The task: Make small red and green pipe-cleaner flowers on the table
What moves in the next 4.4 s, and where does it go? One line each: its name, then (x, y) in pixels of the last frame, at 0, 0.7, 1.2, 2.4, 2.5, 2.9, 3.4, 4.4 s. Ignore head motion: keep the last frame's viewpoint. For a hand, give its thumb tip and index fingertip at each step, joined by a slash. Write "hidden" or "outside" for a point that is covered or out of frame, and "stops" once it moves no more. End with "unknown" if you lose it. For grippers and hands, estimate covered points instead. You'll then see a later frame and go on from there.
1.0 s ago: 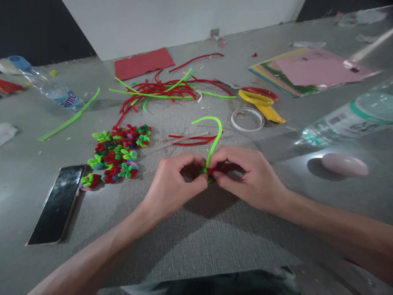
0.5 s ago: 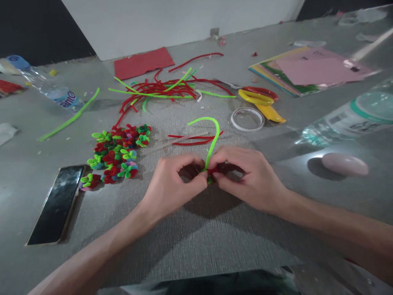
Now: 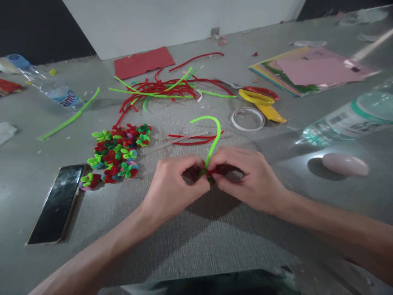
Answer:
red and green pipe-cleaner flower with long green stem: (208, 174) (209, 174) (208, 174) (207, 169) (206, 169) (210, 173) (198, 167) (190, 172)
left hand: (201, 177)/(204, 181) (203, 175)/(206, 182) (202, 178)/(203, 184) (202, 169)/(208, 169) (202, 169)/(209, 167) (213, 173)/(211, 163) (209, 170)/(209, 161) (202, 154)/(200, 178)
right hand: (219, 175)/(213, 176) (220, 176)/(214, 178) (220, 177)/(213, 179) (218, 161)/(214, 152) (219, 159)/(214, 158) (221, 164)/(219, 170) (215, 167)/(219, 178) (212, 173)/(221, 184)

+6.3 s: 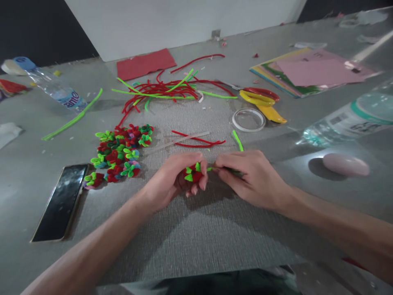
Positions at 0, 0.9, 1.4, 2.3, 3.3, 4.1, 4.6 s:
red and green pipe-cleaner flower with long green stem: (194, 174) (200, 173) (197, 173) (203, 161) (201, 163) (201, 168) (204, 171)
left hand: (203, 155)/(207, 173) (203, 170)/(224, 175) (200, 151)/(210, 179) (208, 164)/(205, 161) (203, 154)/(200, 159) (209, 168)/(204, 151) (208, 179)/(211, 160)
right hand: (219, 167)/(226, 180) (224, 169)/(231, 183) (220, 167)/(225, 181) (222, 162)/(223, 172) (218, 163)/(226, 174) (218, 167)/(227, 178) (213, 176)/(211, 175)

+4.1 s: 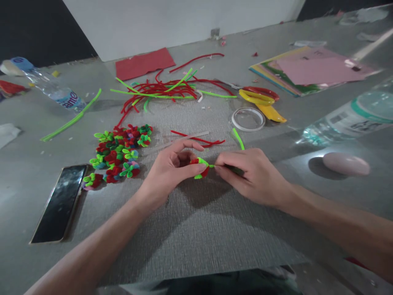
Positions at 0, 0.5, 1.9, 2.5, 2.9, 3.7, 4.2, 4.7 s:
red and green pipe-cleaner flower with long green stem: (200, 168) (203, 171) (205, 173) (202, 162) (205, 166) (203, 165) (200, 160) (197, 169)
left hand: (209, 168)/(203, 152) (208, 179)/(211, 160) (210, 174)/(202, 167) (201, 169)/(197, 155) (202, 174)/(199, 157) (202, 170)/(198, 156) (195, 157)/(199, 145) (201, 177)/(209, 164)
right hand: (217, 167)/(226, 178) (213, 176)/(210, 175) (209, 176)/(214, 177) (207, 164)/(210, 168) (209, 166)/(213, 174) (208, 167)/(211, 173) (216, 161)/(227, 174) (215, 168)/(229, 181)

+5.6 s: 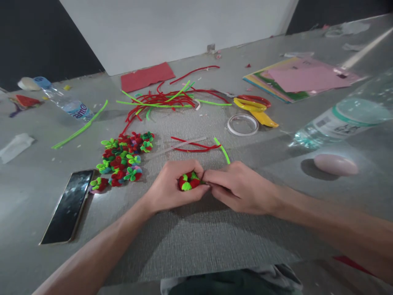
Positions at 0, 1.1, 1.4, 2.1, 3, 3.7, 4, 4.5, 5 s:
red and green pipe-cleaner flower with long green stem: (190, 181) (192, 172) (190, 172) (191, 169) (199, 180) (202, 175) (203, 171) (205, 171) (209, 169)
left hand: (205, 186)/(198, 185) (195, 179)/(200, 174) (197, 179)/(202, 171) (198, 175)/(203, 161) (202, 190)/(212, 175) (197, 179)/(208, 175) (196, 175)/(202, 171) (205, 177)/(207, 169) (205, 172)/(202, 164)
right hand: (213, 186)/(214, 194) (211, 178)/(212, 185) (210, 177)/(213, 186) (211, 177)/(213, 188) (215, 189)/(233, 197) (214, 177)/(232, 184) (206, 177)/(214, 179) (211, 178)/(224, 184) (211, 174)/(225, 180)

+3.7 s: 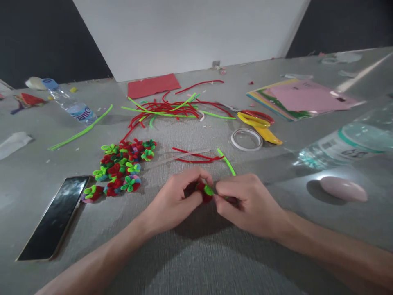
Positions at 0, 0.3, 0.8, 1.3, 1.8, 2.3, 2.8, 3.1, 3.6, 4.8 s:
red and green pipe-cleaner flower with long green stem: (205, 191) (206, 186) (209, 187) (214, 186) (212, 187) (208, 180) (212, 186) (212, 189) (211, 189) (212, 194)
left hand: (200, 194)/(212, 191) (199, 189)/(206, 186) (209, 194)/(211, 185) (210, 189)/(207, 180) (210, 187)/(203, 178) (206, 182)/(200, 164) (208, 189)/(207, 176) (208, 191)/(210, 185) (206, 192)/(214, 187) (205, 194)/(209, 193)
right hand: (218, 194)/(238, 204) (209, 193)/(217, 195) (215, 195)/(229, 203) (215, 190)/(230, 198) (211, 192)/(219, 199) (208, 191)/(212, 188) (219, 186)/(216, 185) (219, 189)/(215, 187) (220, 192)/(216, 184) (220, 193)/(218, 194)

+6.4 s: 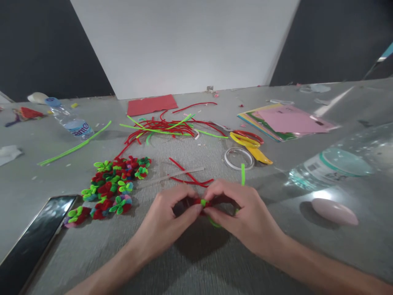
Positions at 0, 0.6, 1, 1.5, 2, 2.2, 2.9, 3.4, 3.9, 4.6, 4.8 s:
red and green pipe-cleaner flower with long green stem: (202, 204) (202, 208) (203, 209) (205, 210) (204, 211) (204, 211) (204, 211) (202, 209) (203, 214) (202, 209) (199, 210)
left hand: (199, 206)/(201, 209) (197, 207)/(204, 212) (198, 209)/(204, 215) (200, 208)/(210, 209) (199, 209)/(208, 211) (199, 209)/(207, 210) (200, 208)/(203, 211) (200, 209)/(203, 214) (201, 209)/(203, 218) (196, 209)/(203, 198) (193, 213)/(201, 210)
right hand: (209, 208)/(206, 207) (209, 207)/(206, 207) (212, 210)/(207, 210) (212, 209)/(211, 208) (209, 212)/(211, 210) (209, 213)/(209, 208) (206, 216)/(209, 212) (210, 215)/(208, 212) (214, 214)/(213, 215) (210, 211)/(210, 208) (209, 214)/(207, 212)

